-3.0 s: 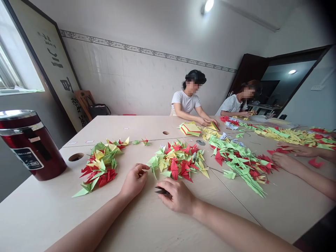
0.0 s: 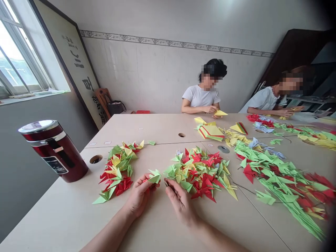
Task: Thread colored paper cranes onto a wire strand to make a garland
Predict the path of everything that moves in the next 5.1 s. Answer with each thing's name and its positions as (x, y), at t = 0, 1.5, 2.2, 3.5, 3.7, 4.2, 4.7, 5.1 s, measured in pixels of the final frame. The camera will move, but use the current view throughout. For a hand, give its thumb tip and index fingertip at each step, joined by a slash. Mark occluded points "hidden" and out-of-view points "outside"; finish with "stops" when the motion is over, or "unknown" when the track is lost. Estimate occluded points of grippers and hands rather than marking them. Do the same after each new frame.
left hand: (153, 178)/(152, 180) (159, 185)/(160, 184) (160, 185)/(161, 183) (160, 185)/(161, 183) (160, 185)/(161, 184) (160, 184)/(162, 183) (155, 177)/(151, 179) (159, 181)/(155, 182)

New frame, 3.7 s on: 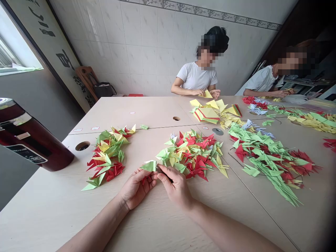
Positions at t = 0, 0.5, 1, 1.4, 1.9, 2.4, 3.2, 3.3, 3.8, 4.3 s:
green paper crane with a small red piece: (150, 167) (149, 167) (145, 161) (149, 163) (150, 167) (149, 167) (150, 168) (150, 168) (150, 170) (150, 171)
left hand: (152, 170)/(153, 169) (152, 170)/(154, 168) (147, 163)/(142, 165) (150, 166)/(147, 167) (151, 168)/(147, 170) (150, 169)/(147, 170) (152, 170)/(149, 169) (153, 171)/(149, 169) (154, 172)/(153, 170) (154, 172)/(153, 170)

